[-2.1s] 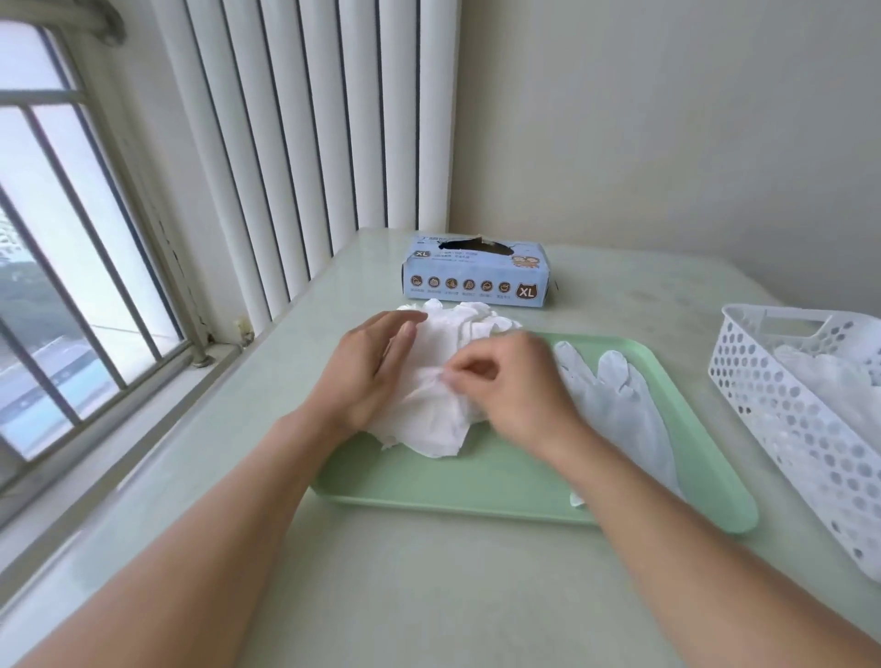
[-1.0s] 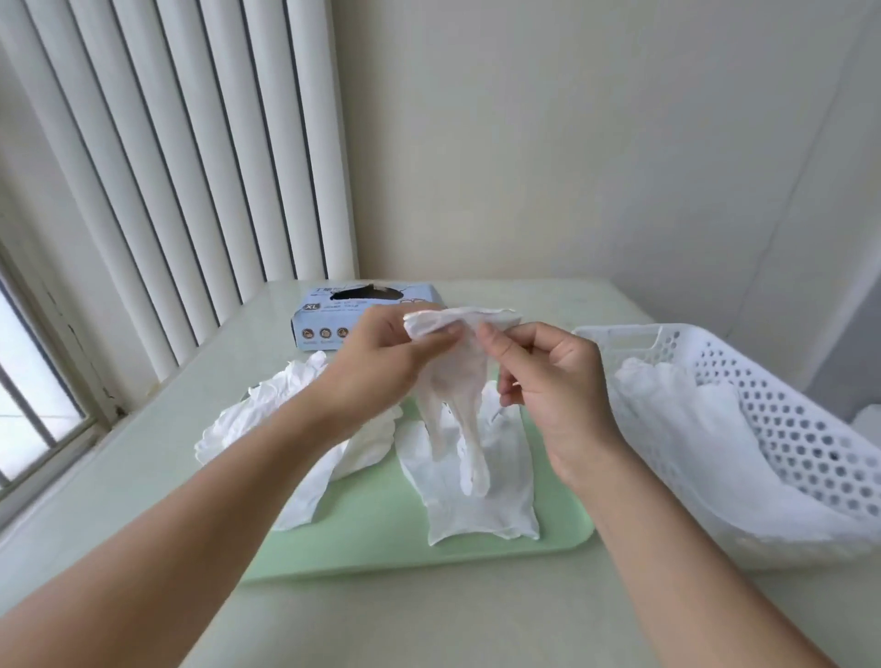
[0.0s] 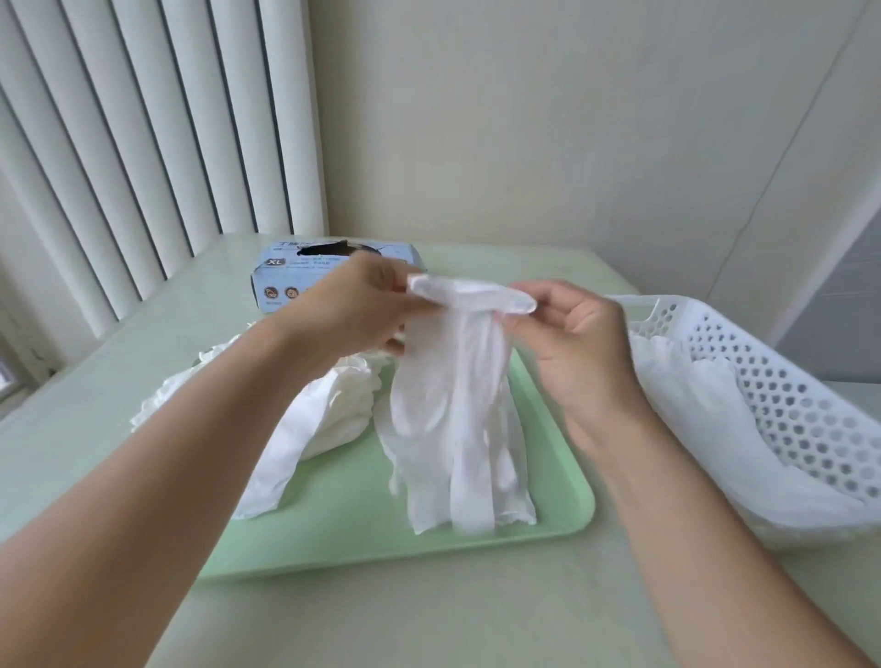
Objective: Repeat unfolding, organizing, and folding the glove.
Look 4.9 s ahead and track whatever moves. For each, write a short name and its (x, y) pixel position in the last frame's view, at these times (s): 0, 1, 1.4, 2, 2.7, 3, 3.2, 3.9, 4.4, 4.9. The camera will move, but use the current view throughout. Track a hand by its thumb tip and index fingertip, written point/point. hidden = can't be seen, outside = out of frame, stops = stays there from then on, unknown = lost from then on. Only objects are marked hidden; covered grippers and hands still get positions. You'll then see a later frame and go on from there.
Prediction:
white disposable glove: (454, 386) (457, 425) (456, 471) (465, 465) (460, 460) (456, 457) (459, 452) (462, 448) stops
left hand: (442, 303)/(448, 315) (435, 481)/(442, 468) (431, 454)/(437, 452) (465, 505)/(456, 443) (471, 507)/(454, 430) (469, 508)/(451, 424) (469, 503)/(445, 414) (469, 503)/(453, 408) stops
right hand: (494, 313)/(494, 296) (479, 504)/(503, 483) (431, 423)/(427, 403) (431, 401)/(414, 344) (422, 382)/(422, 337) (439, 405)/(459, 355) (452, 415)/(481, 384) (445, 378)/(467, 376) (469, 368)/(471, 373) (468, 368)/(472, 369)

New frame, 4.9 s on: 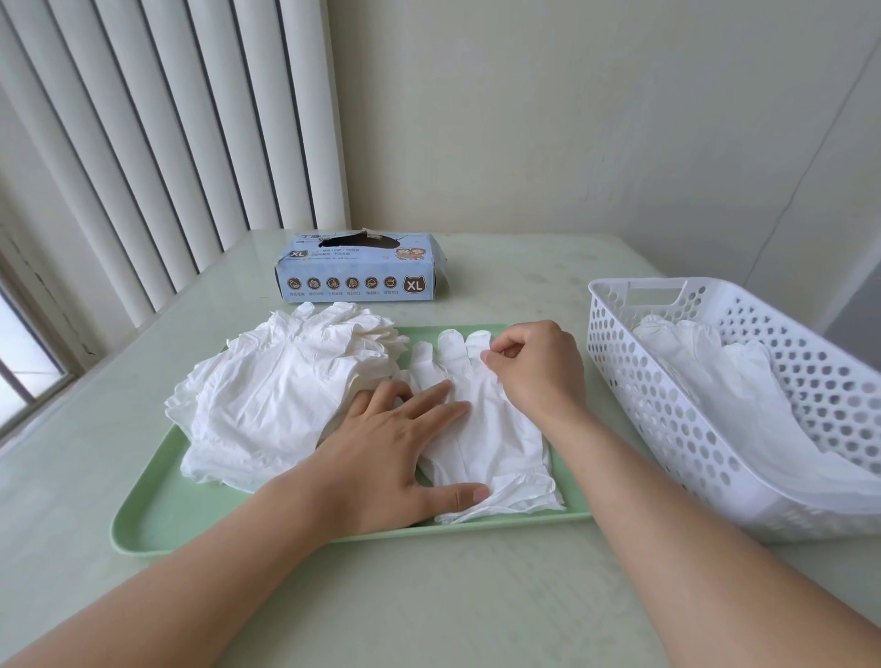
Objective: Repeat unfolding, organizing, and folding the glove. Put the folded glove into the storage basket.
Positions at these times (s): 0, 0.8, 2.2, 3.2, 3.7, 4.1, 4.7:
white disposable glove: (486, 430) (487, 425) (481, 429) (566, 364) hidden outside (789, 319)
white disposable glove: hidden hidden (478, 429) (512, 380) outside (853, 236) (756, 332)
left hand: (484, 484)/(473, 392) (471, 439)/(455, 381) (496, 513)/(468, 507) (514, 178)/(511, 216) outside (862, 42)/(838, 61) (733, 375)/(735, 372)
right hand: (486, 354)/(490, 355) (526, 359)/(522, 355) (534, 490)/(535, 485) (606, 252)/(589, 253) unknown

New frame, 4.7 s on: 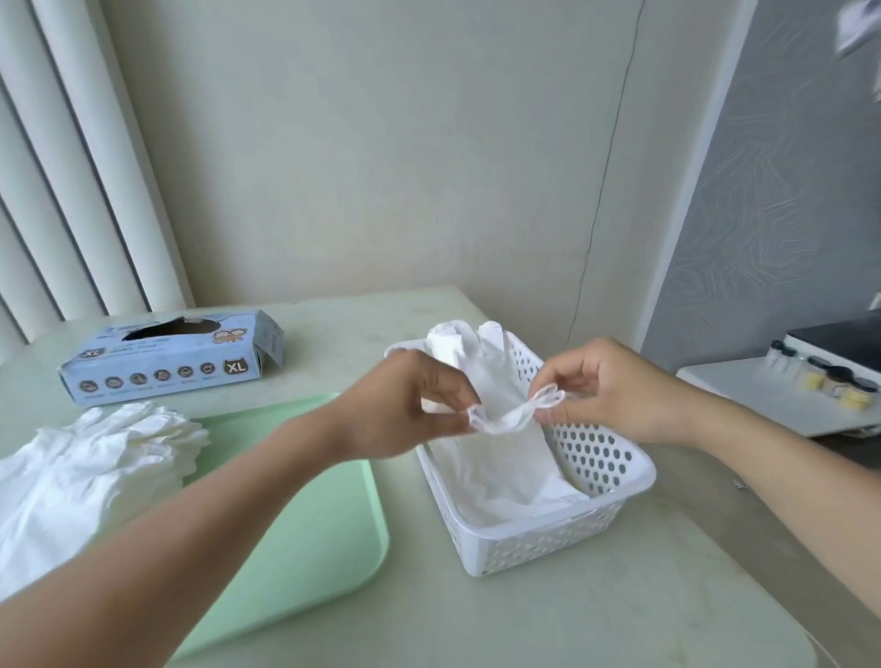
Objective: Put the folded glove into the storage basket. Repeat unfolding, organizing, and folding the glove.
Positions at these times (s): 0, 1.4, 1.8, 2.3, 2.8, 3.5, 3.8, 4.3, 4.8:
white disposable glove: (482, 379) (498, 471) (494, 459) (494, 459) (490, 425) (490, 462) (491, 474) (498, 470) (450, 428)
left hand: (470, 426)/(472, 422) (476, 458)/(442, 425) (489, 451)/(478, 408) (479, 456)/(441, 426) (275, 390)/(299, 385) (167, 452)/(179, 434) (436, 423)/(433, 396) (477, 453)/(476, 426) (59, 464)/(85, 443)
right hand: (537, 420)/(535, 412) (486, 488)/(462, 430) (497, 496)/(446, 379) (492, 517)/(439, 410) (279, 450)/(278, 434) (294, 405)/(293, 410) (504, 433)/(491, 448) (499, 464)/(475, 367) (36, 564)/(71, 488)

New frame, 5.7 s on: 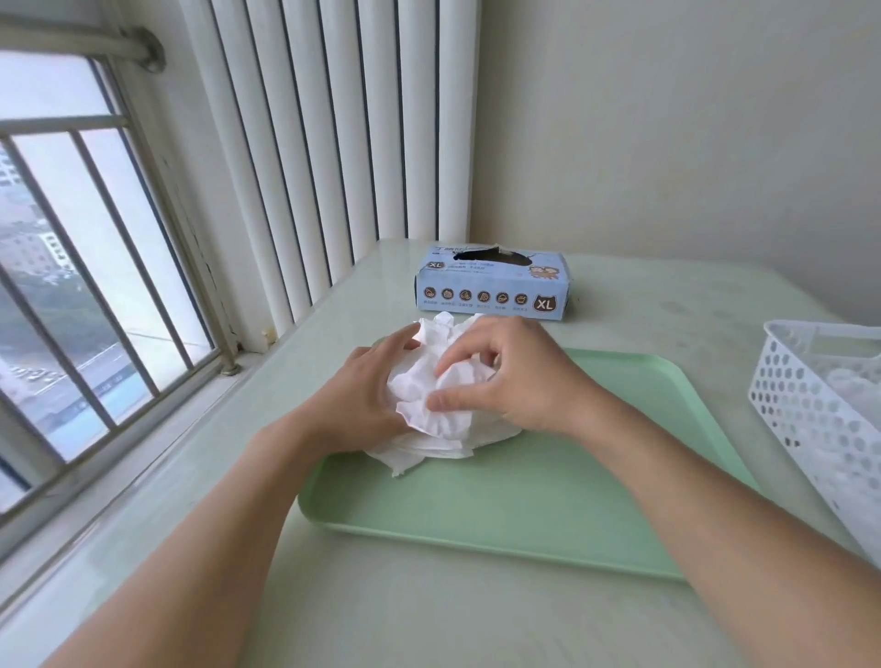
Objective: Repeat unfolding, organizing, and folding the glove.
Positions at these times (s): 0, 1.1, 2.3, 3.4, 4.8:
white disposable glove: (434, 386) (616, 307) (618, 303) (642, 275) (619, 463)
left hand: (440, 425)/(418, 324) (646, 299)/(589, 234) (643, 266)/(631, 249) (630, 232)/(629, 212) (658, 516)/(589, 411)
right hand: (430, 398)/(438, 374) (634, 231)/(620, 249) (606, 268)/(626, 244) (678, 216)/(670, 192) (627, 415)/(631, 382)

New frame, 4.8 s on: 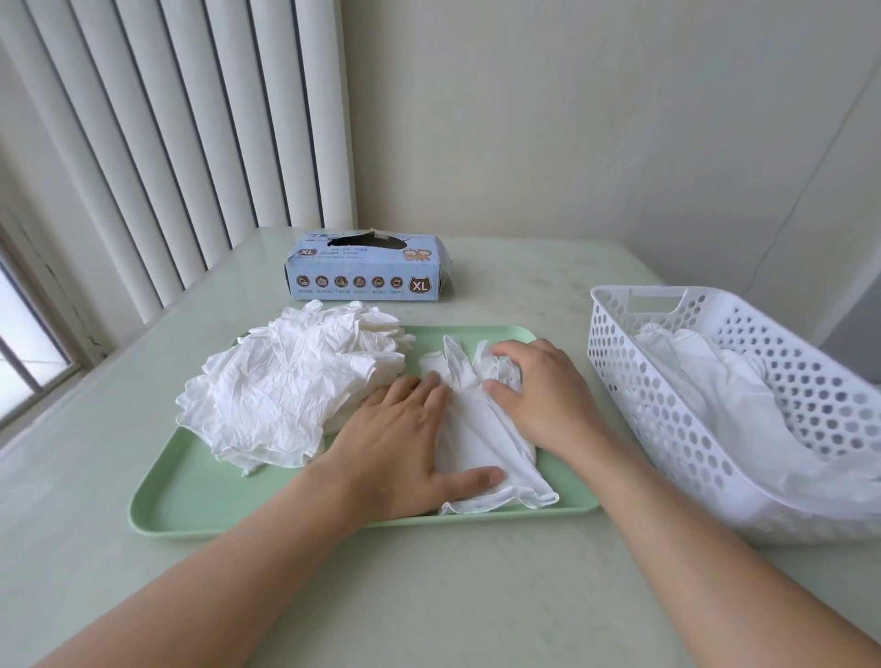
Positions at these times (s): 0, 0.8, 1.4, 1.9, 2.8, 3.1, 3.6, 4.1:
white disposable glove: (479, 427) (475, 427) (478, 452) stops
white disposable glove: (282, 386) (282, 386) (288, 382) (409, 296) (457, 358) (493, 398) (480, 187) (474, 378)
left hand: (500, 467)/(450, 383) (449, 409)/(448, 369) (239, 330)/(266, 331) (297, 370)/(272, 298) (465, 294)/(480, 295) (454, 311)/(446, 341) (465, 121)/(468, 156) (453, 422)/(459, 422)
right hand: (486, 382)/(491, 352) (457, 435)/(469, 374) (283, 405)/(294, 402) (444, 279)/(444, 282) (480, 296)/(477, 292) (504, 311)/(485, 318) (538, 127)/(521, 162) (492, 423)/(490, 435)

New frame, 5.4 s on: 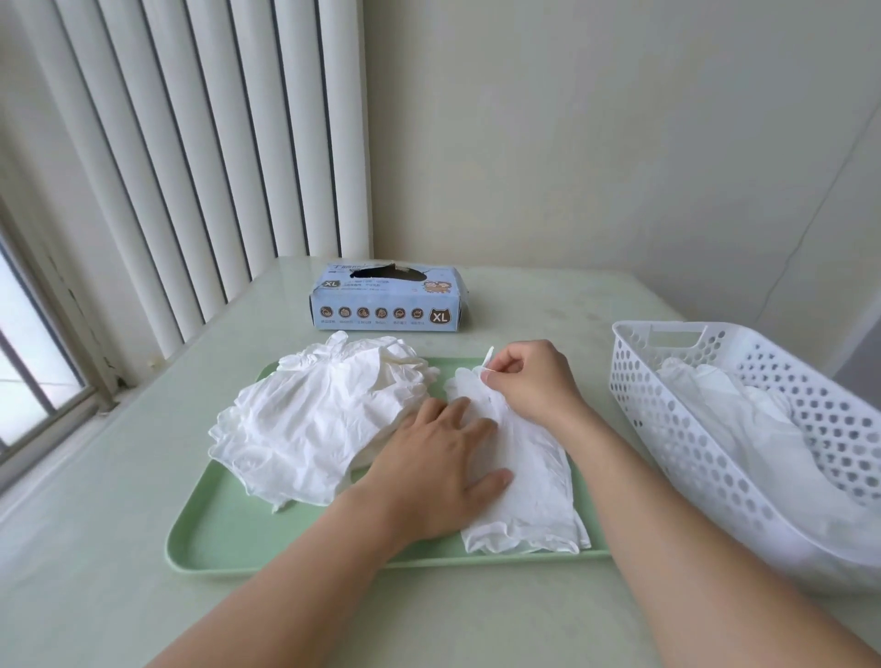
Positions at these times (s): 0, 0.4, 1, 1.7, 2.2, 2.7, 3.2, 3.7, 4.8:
left hand: (508, 467)/(491, 424) (508, 463)/(473, 425) (513, 458)/(471, 422) (519, 471)/(486, 426) (518, 470)/(501, 415) (520, 471)/(499, 419) (522, 470)/(504, 419) (529, 464)/(491, 417) (512, 466)/(496, 485)
right hand: (485, 376)/(491, 378) (488, 389)/(491, 348) (536, 348)/(509, 334) (526, 345)/(517, 349) (571, 384)/(547, 384) (487, 354)/(509, 371) (481, 375)/(485, 369) (453, 388)/(451, 390) (559, 512)/(564, 485)

